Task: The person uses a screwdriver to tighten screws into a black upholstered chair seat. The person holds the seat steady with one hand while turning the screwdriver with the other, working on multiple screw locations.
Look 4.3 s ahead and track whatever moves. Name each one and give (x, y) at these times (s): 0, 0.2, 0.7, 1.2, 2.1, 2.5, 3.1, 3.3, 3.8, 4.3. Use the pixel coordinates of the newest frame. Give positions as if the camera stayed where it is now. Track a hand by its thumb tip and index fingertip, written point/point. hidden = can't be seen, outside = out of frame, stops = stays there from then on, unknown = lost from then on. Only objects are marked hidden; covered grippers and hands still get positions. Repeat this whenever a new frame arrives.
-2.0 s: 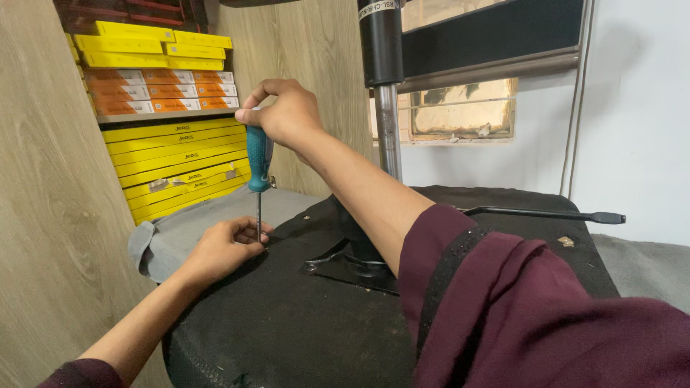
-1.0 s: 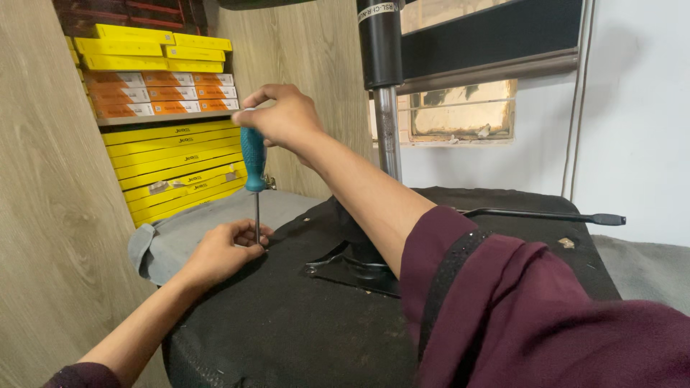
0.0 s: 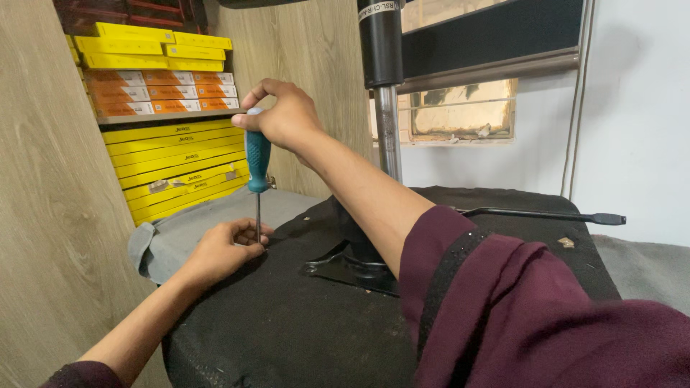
right hand: (241, 123)/(253, 109) (258, 116)/(254, 101) (259, 114)/(254, 102) (252, 116)/(250, 104) (250, 118)/(256, 109) (257, 120)/(254, 105) (250, 124)/(257, 110) (256, 119)/(255, 105) (257, 116)/(255, 100) (258, 113)/(247, 103)

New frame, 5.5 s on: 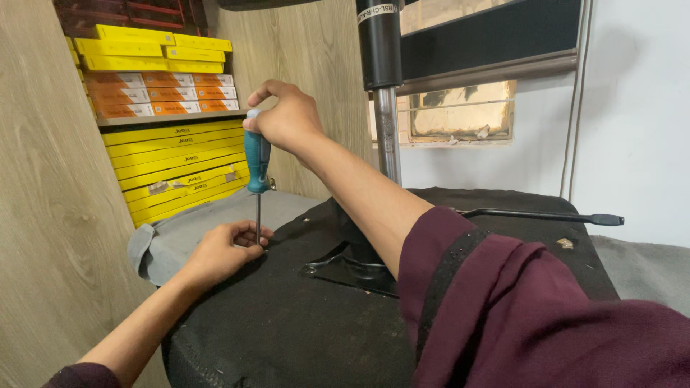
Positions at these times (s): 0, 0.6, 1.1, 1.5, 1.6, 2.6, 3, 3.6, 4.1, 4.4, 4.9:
right hand: (250, 125)/(256, 106) (255, 120)/(248, 103) (256, 119)/(245, 106) (258, 121)/(254, 104) (256, 116)/(253, 105) (256, 123)/(254, 108) (257, 117)/(255, 104) (247, 130)/(257, 110) (258, 132)/(264, 112) (269, 120)/(264, 110) (259, 117)/(255, 107)

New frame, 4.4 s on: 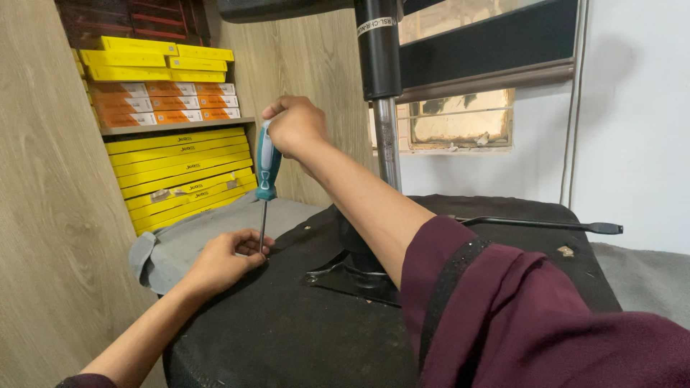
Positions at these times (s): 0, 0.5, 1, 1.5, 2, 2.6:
right hand: (271, 129)/(267, 118) (261, 126)/(257, 115) (257, 125)/(255, 117) (251, 130)/(255, 122) (249, 137)/(255, 122) (258, 129)/(252, 116)

